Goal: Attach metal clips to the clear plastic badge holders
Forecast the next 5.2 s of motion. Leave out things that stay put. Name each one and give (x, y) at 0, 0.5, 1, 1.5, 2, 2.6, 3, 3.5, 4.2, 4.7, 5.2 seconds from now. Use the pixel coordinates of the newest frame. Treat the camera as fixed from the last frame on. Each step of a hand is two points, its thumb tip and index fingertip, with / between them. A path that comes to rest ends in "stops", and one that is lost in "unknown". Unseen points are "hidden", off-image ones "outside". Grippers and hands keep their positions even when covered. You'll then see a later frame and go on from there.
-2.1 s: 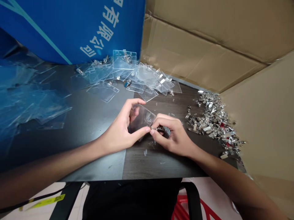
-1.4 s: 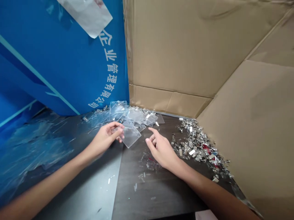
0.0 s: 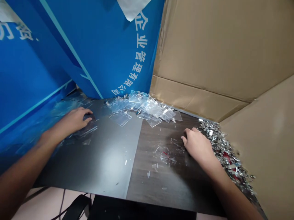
clear plastic badge holder: hidden hidden (100, 119) (107, 123) (111, 119) (125, 128) (144, 135) (142, 140) (150, 142) (154, 141) (151, 143)
small metal clip: hidden hidden hidden hidden hidden hidden (177, 134) (170, 138) hidden hidden hidden
right hand: (184, 137)/(185, 137) (184, 136)/(185, 139) (185, 137)/(184, 141) (184, 138)/(183, 141) (184, 138)/(182, 141) (180, 137)/(179, 139) (178, 137)/(174, 131) (169, 138)/(163, 135) (163, 142)/(157, 145) (157, 141)/(156, 146) (152, 151)/(148, 154)

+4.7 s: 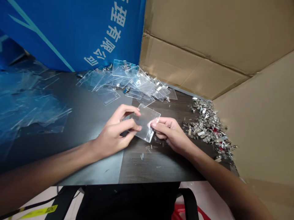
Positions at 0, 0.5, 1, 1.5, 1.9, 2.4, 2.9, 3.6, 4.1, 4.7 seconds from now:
clear plastic badge holder: (146, 123) (142, 126) (131, 123) (130, 122) (127, 125) (140, 132) (139, 129) (136, 126) stops
small metal clip: hidden hidden (157, 125) (157, 125) (155, 126) (153, 130) (153, 132) (147, 133) (151, 132) (152, 129)
left hand: (138, 128)/(138, 132) (142, 134)/(138, 130) (135, 122)/(137, 104) (138, 123)/(134, 113) (139, 126)/(137, 116) (144, 130)/(138, 122) (143, 128)/(137, 115) (144, 131)/(139, 112) (145, 132)/(140, 113) (139, 119)/(139, 114)
right hand: (150, 123)/(148, 129) (143, 135)/(138, 137) (155, 132)/(148, 124) (149, 125)/(159, 125) (146, 131)/(161, 126) (146, 135)/(161, 129) (140, 140)/(147, 135) (141, 146)/(143, 135) (142, 139)/(145, 136) (147, 131)/(147, 133)

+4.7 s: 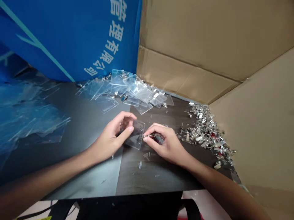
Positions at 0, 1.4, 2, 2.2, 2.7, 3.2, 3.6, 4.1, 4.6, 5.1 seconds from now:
clear plastic badge holder: hidden hidden (60, 122) (75, 126) (77, 125) (90, 131) (127, 119) (141, 124) (146, 127) (142, 130)
small metal clip: hidden hidden hidden hidden hidden hidden hidden (155, 139) (163, 132) (165, 133)
right hand: (144, 138)/(145, 140) (175, 126)/(174, 124) (179, 128)/(176, 126) (177, 128)/(173, 125) (176, 128)/(171, 125) (174, 128)/(168, 124) (162, 123)/(153, 120) (140, 145)/(139, 140) (150, 130)/(149, 134) (150, 131)/(149, 133)

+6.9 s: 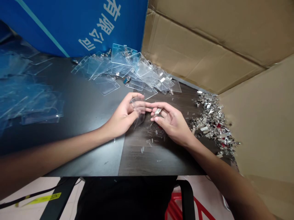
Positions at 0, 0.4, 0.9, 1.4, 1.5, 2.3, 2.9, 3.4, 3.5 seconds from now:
clear plastic badge holder: (137, 112) (139, 114) (137, 115) (144, 119) (145, 119) (144, 119) (142, 115) stops
small metal clip: (158, 112) (156, 120) (157, 120) (161, 117) (161, 118) (156, 120) (154, 118) stops
left hand: (147, 113)/(143, 99) (147, 114)/(147, 96) (148, 111)/(148, 102) (149, 115)/(143, 105) (150, 117)/(143, 106) (149, 119)/(145, 104) (149, 119)/(144, 98) stops
right hand: (153, 117)/(149, 108) (149, 124)/(148, 119) (151, 122)/(148, 122) (152, 120)/(154, 119) (152, 120)/(154, 119) (146, 129)/(152, 118) (150, 123)/(150, 117) stops

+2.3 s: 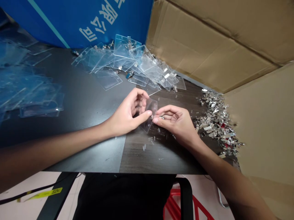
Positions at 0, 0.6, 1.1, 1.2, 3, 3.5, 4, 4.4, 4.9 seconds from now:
clear plastic badge holder: (147, 116) (145, 111) (146, 110) (145, 109) hidden hidden hidden hidden hidden
clear plastic badge holder: hidden hidden hidden hidden (39, 105) (45, 103) (50, 104) (55, 105) (146, 103)
left hand: (153, 116)/(148, 100) (152, 116)/(147, 93) (152, 117)/(149, 95) (151, 117)/(148, 94) (102, 63)/(90, 63) (49, 80)/(42, 75) unknown
right hand: (149, 126)/(156, 115) (154, 120)/(154, 113) (154, 120)/(155, 114) (152, 121)/(154, 115) (185, 109)/(187, 106) (194, 115)/(188, 111) (191, 106)/(185, 103) (189, 103)/(186, 97) (181, 99)/(177, 94)

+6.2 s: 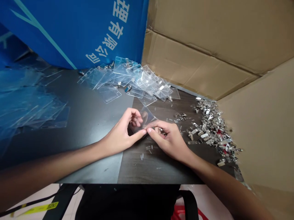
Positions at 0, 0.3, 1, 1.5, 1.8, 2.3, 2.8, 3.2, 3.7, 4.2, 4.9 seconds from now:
clear plastic badge holder: (145, 121) (145, 118) (146, 128) (138, 123) (135, 119) (139, 125) (141, 126) (143, 128) (140, 124) (139, 121) (139, 125)
small metal clip: (162, 131) (165, 131) (161, 129) (159, 126) (152, 129) (149, 130) (160, 131) (158, 134) (150, 134) (151, 134) (148, 134)
left hand: (146, 131)/(140, 120) (145, 126)/(140, 112) (149, 138)/(140, 130) (136, 132)/(142, 112) (137, 123)/(142, 112) (143, 122)/(140, 106) (144, 123)/(140, 116) (145, 124)/(134, 117) (143, 127)/(139, 107) (148, 132)/(140, 105) (144, 125)/(145, 112)
right hand: (148, 129)/(144, 133) (151, 130)/(149, 132) (153, 135)/(149, 141) (155, 129)/(149, 122) (152, 128)/(150, 129) (149, 129)/(149, 132) (148, 130)/(146, 134) (145, 133)/(149, 144) (145, 136)/(143, 145) (144, 142)/(145, 143) (151, 128)/(148, 139)

